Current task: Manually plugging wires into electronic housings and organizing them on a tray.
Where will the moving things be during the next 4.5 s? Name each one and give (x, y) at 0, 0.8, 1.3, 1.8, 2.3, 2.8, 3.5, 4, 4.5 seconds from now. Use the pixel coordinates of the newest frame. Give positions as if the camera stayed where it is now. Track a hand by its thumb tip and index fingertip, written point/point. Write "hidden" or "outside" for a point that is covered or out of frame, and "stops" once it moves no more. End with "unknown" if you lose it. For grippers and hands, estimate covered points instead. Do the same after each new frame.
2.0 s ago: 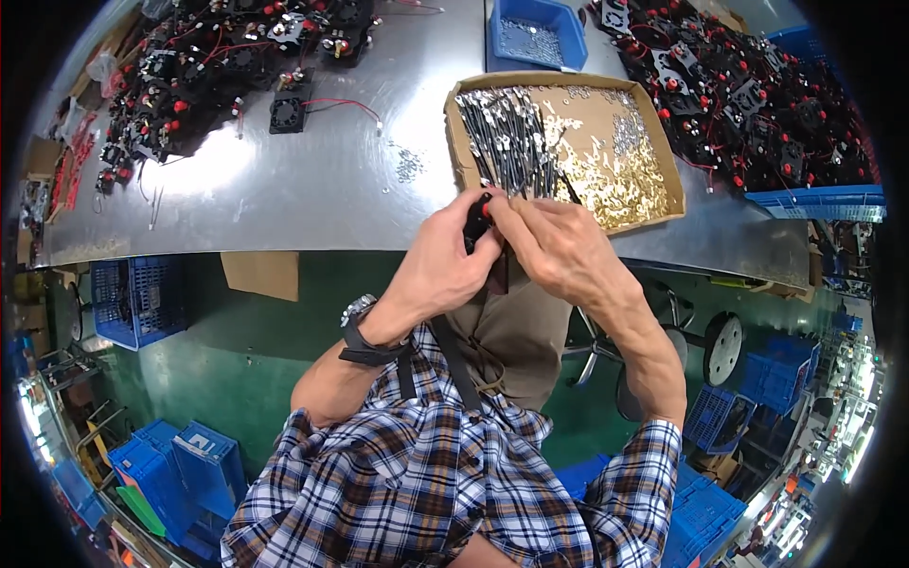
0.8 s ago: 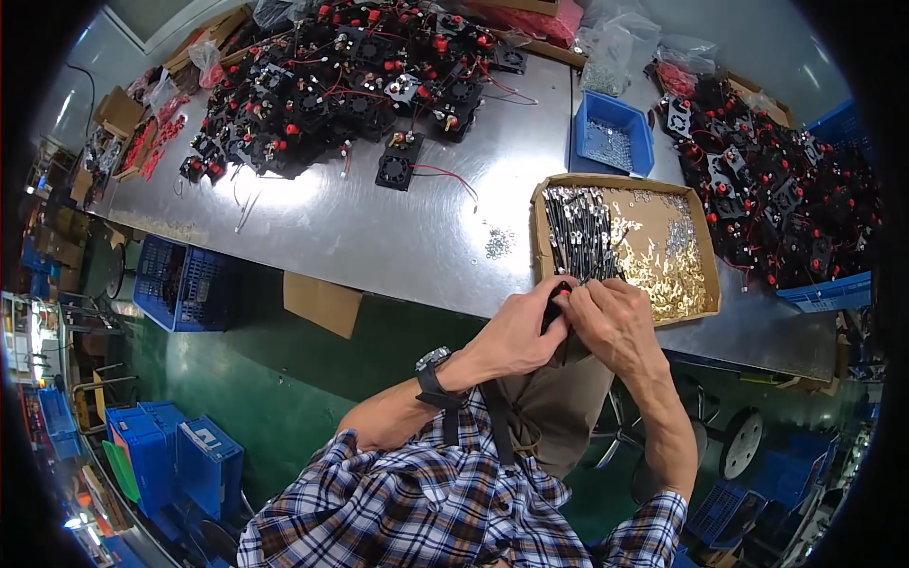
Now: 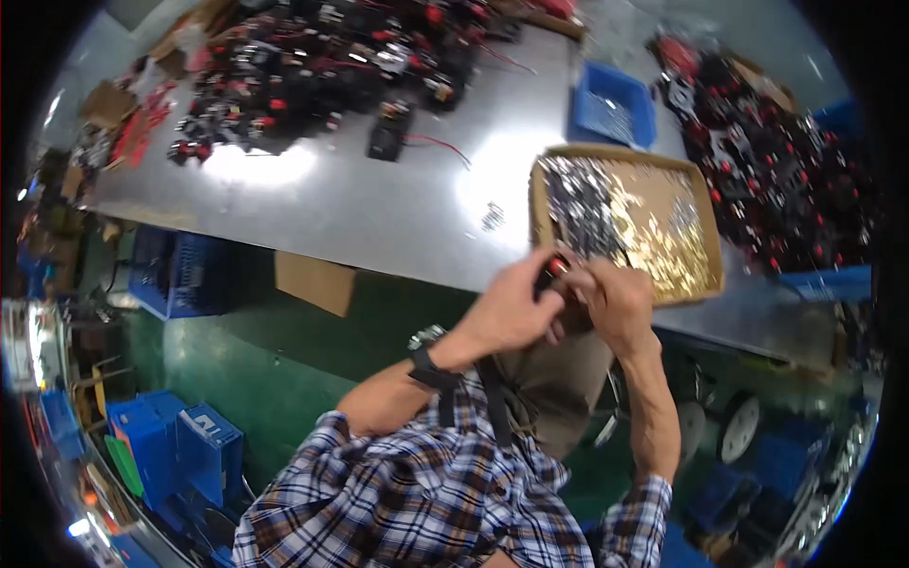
black fan housing with red terminal: (551, 277) (533, 275) stops
right hand: (569, 271)/(579, 274) (547, 258)/(553, 258) (549, 253)/(560, 259) (550, 265)/(558, 259) (552, 254)/(560, 256) (553, 269)/(554, 257) (554, 258)/(556, 255) stops

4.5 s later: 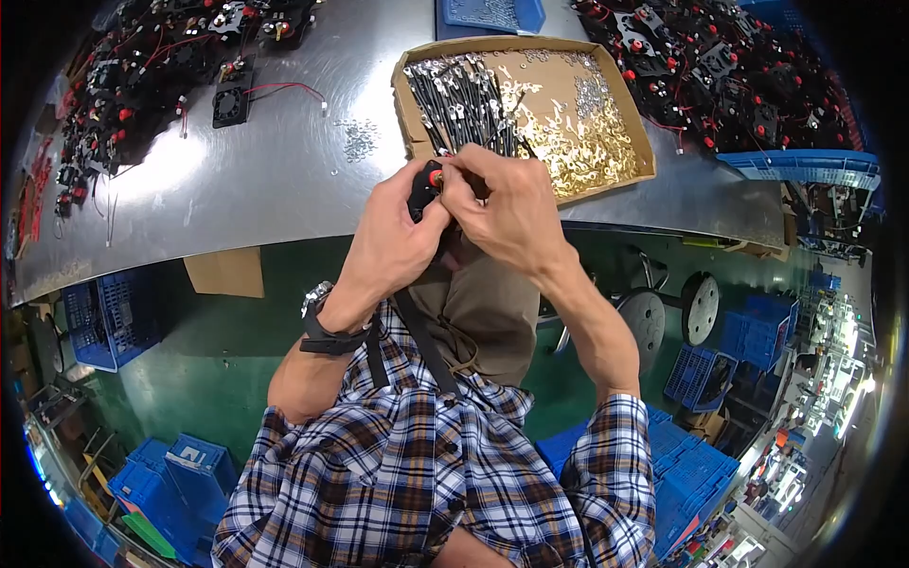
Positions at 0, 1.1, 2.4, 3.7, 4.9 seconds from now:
left hand: (449, 198)/(450, 178) (446, 197)/(452, 171) (448, 204)/(456, 176) (218, 23)/outside (418, 257)/(427, 227)
right hand: (447, 174)/(448, 170) (452, 171)/(452, 170) (448, 204)/(451, 178) (625, 61)/(625, 76) (524, 160)/(531, 157)

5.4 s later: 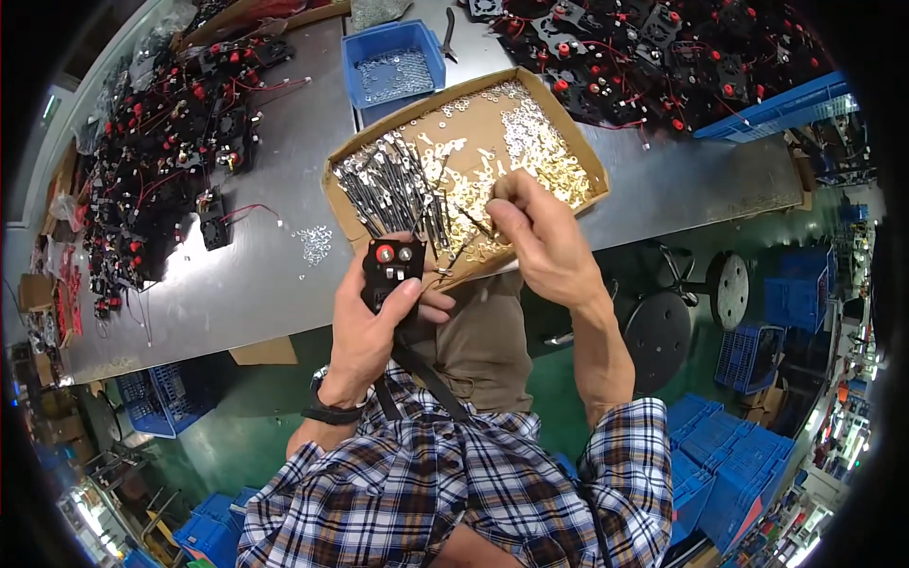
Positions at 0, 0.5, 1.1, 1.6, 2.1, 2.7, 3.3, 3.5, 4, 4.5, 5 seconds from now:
black fan housing with red terminal: (393, 273) (423, 269) (408, 276) (403, 279) (323, 319) (303, 340) (318, 323) (332, 312) (353, 313) (391, 291) (405, 268)
short black wire with ring terminal: (476, 223) (475, 245) (461, 246) (445, 260) (349, 318) (335, 347) (354, 338) (364, 336) (393, 330) (426, 323) (437, 300)
left hand: (415, 280)/(403, 234) (450, 275)/(438, 232) (433, 278)/(420, 240) (429, 282)/(416, 242) (339, 311)/(325, 287) (318, 335)/(311, 317) (335, 320)/(328, 301) (353, 311)/(347, 290) (379, 313)/(375, 291) (418, 298)/(415, 273) (431, 273)/(428, 253)
right hand: (489, 209)/(492, 207) (493, 235)/(493, 226) (475, 244)/(483, 236) (458, 264)/(471, 251) (381, 338)/(368, 326) (329, 273)/(328, 267) (336, 297)/(328, 292) (359, 304)/(348, 298) (389, 310)/(370, 297) (509, 179)/(503, 168) (525, 138)/(513, 132)

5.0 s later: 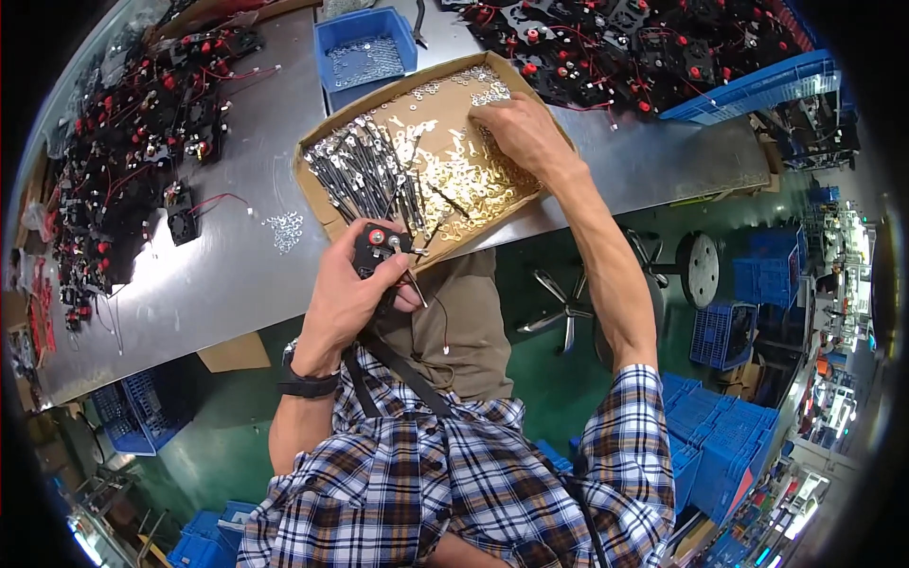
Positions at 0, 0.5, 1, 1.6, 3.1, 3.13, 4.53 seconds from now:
short black wire with ring terminal: (413, 283) (419, 280) (422, 285) hidden hidden hidden (438, 272)
left hand: (406, 255)/(402, 236) (409, 256)/(405, 237) (411, 255)/(404, 239) (411, 256)/(407, 238) (418, 260)/(420, 244) stops
right hand: (494, 121)/(481, 116) (429, 189)/(433, 185) (408, 236)/(421, 238) (410, 248)/(401, 235) (421, 239)/(403, 234) (421, 239)/(401, 234) (404, 235)/(407, 229)

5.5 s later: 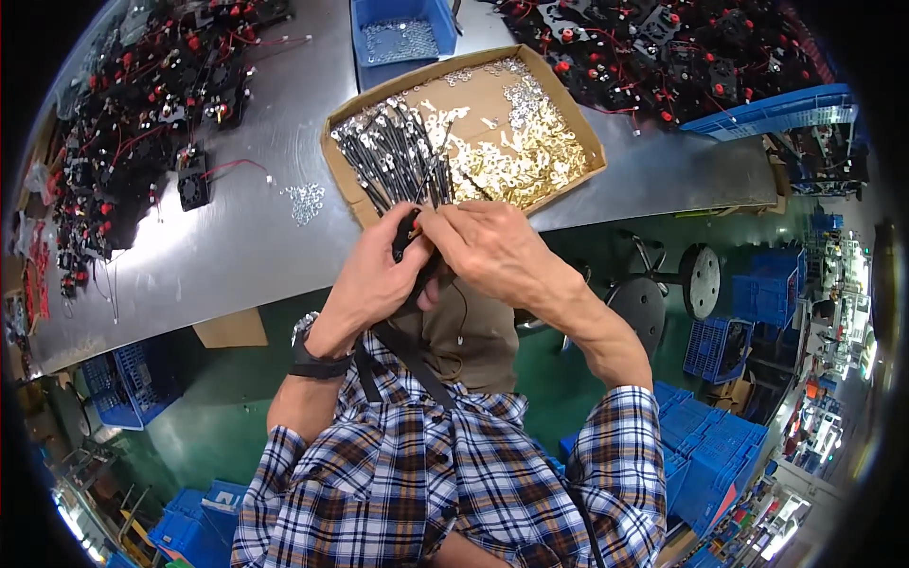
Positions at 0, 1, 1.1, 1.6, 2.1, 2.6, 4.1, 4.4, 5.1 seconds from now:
black fan housing with red terminal: (411, 237) (382, 229) (306, 182) hidden hidden hidden hidden hidden hidden
black fan housing with red terminal: hidden hidden hidden hidden (585, 61) (348, 255) (305, 278) (300, 274) (323, 241)
short black wire with ring terminal: hidden (420, 234) (356, 184) hidden hidden hidden hidden hidden hidden
short black wire with ring terminal: (476, 186) (476, 186) (476, 186) (476, 186) (476, 186) hidden (349, 283) (344, 278) (377, 257)
left hand: (429, 234)/(440, 221) (399, 229)/(399, 202) (317, 169)/(315, 139) (179, 141)/(162, 120) (298, 195)/(306, 167) (334, 239)/(356, 209) (321, 264)/(317, 243) (312, 262)/(309, 245) (342, 234)/(340, 219)
right hand: (441, 245)/(428, 214) (508, 195)/(505, 171) (564, 141)/(563, 121) (577, 85)/(585, 81) (601, 74)/(587, 79) (472, 184)/(479, 176) (376, 238)/(368, 227) (333, 211)/(336, 207) (351, 225)/(350, 213)

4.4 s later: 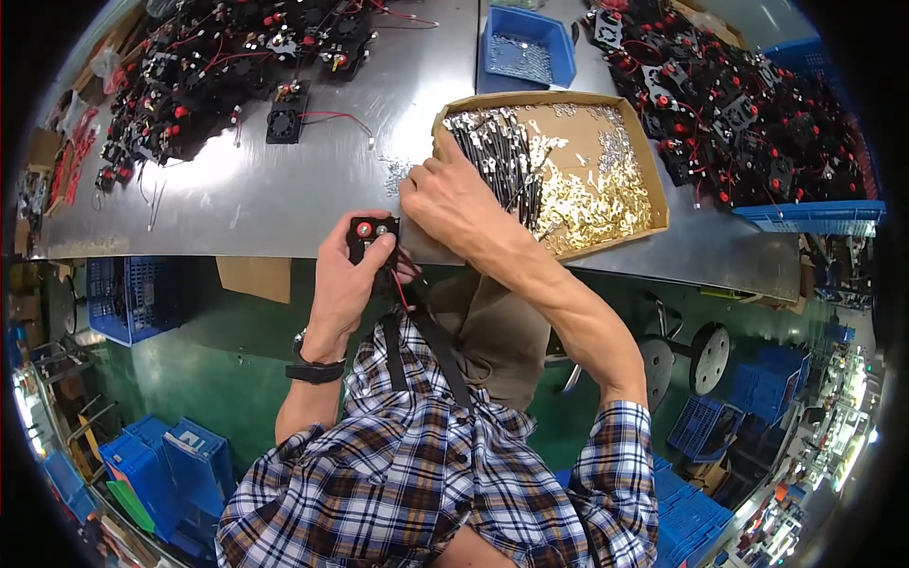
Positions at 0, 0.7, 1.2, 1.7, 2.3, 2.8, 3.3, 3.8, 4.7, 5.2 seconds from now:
black fan housing with red terminal: (372, 241) (408, 218) (406, 219) (406, 221) (477, 204) stops
short black wire with ring terminal: (406, 260) (445, 250) (439, 251) (432, 252) (487, 243) (493, 243) stops
left hand: (389, 234)/(388, 217) (430, 217)/(429, 203) (427, 223)/(425, 206) (431, 222)/(429, 204) (497, 213)/(496, 201) stops
right hand: (420, 193)/(422, 191) (443, 211)/(446, 201) (434, 216)/(439, 204) (498, 188)/(499, 180) (583, 135)/(584, 134) (570, 116)/(573, 127) (557, 126)/(558, 127) (508, 198)/(512, 206) (507, 208)/(504, 196) (498, 202)/(514, 202)

